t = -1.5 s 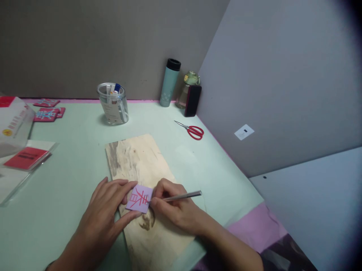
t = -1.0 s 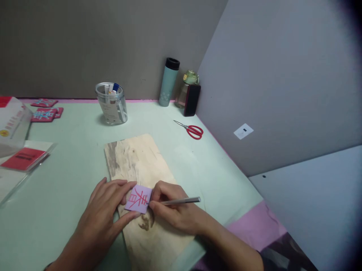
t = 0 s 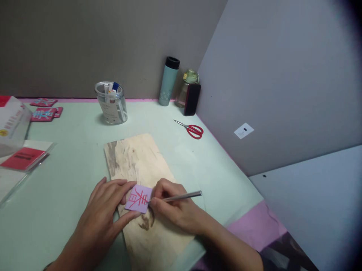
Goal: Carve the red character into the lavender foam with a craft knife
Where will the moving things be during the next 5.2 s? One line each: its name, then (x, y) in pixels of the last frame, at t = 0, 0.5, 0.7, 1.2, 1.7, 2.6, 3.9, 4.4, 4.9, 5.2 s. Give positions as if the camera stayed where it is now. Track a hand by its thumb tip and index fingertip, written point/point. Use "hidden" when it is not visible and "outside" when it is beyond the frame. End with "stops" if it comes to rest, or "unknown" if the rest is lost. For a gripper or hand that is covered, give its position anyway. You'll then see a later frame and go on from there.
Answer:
silver craft knife: (175, 198) (175, 198) (175, 198) (174, 199) (179, 191) (161, 202) (175, 177) (172, 184) (176, 187) (174, 188)
right hand: (152, 201)/(160, 205) (152, 203)/(160, 206) (152, 201)/(159, 206) (152, 202)/(159, 206) (155, 190)/(158, 192) (154, 200)/(156, 197) (153, 178)/(153, 187) (150, 188)/(158, 188) (155, 190)/(160, 191) (154, 190)/(160, 193)

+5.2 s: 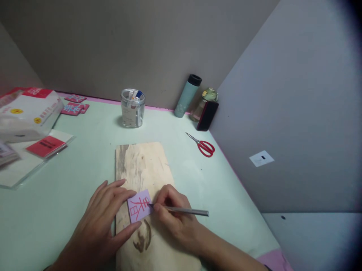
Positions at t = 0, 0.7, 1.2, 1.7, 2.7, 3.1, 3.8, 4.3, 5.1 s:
silver craft knife: (178, 209) (176, 213) (175, 211) (173, 208) (172, 204) (171, 205) (171, 206) (171, 209) (174, 214)
right hand: (156, 206)/(162, 210) (155, 207)/(159, 213) (156, 206)/(161, 212) (155, 205)/(161, 210) (152, 203)/(155, 210) (153, 203)/(156, 210) (153, 204)/(158, 212) (153, 206)/(157, 215) (155, 206)/(159, 214)

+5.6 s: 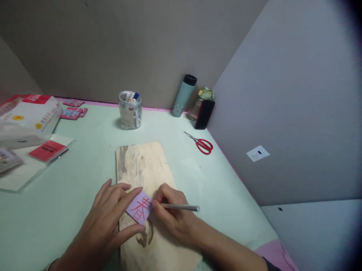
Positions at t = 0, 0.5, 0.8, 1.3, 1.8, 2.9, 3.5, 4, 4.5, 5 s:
lavender foam square with red character: (140, 207) (140, 209) (141, 210) (145, 211) (148, 211) (149, 206) stops
left hand: (144, 224)/(140, 191) (150, 225)/(138, 196) (145, 222)/(138, 195) (139, 220)/(135, 203) (146, 230)/(133, 213) (145, 217)/(141, 197) (145, 215)/(141, 197) (142, 215)/(141, 196) stops

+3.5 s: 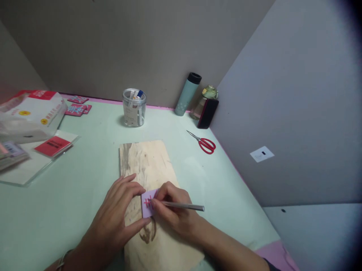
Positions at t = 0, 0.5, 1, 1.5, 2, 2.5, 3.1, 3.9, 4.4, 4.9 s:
left hand: (148, 212)/(144, 194) (144, 212)/(144, 193) (145, 211)/(143, 193) (145, 210)/(143, 194) (146, 209)/(144, 194) (146, 210)/(143, 195) (146, 211)/(143, 195) (150, 215)/(140, 200) (143, 210)/(135, 216) (143, 209)/(134, 217)

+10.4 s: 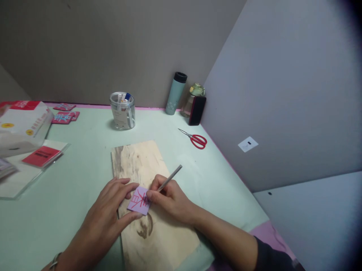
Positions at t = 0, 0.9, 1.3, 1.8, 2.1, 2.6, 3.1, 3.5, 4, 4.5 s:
silver craft knife: (165, 183) (169, 180) (172, 181) (177, 191) (175, 192) (174, 194) (172, 196) (172, 193) (175, 193) (173, 197)
left hand: (138, 208)/(137, 186) (134, 207)/(137, 187) (140, 214)/(131, 193) (142, 219)/(131, 196) (142, 218)/(140, 188) stops
right hand: (145, 194)/(154, 197) (151, 187)/(159, 191) (151, 190)/(159, 189) (155, 196)/(163, 197) (154, 198)/(163, 199) (153, 198)/(162, 200) (151, 199)/(160, 201) (150, 198)/(160, 199) (152, 198)/(161, 200) (152, 199)/(160, 202)

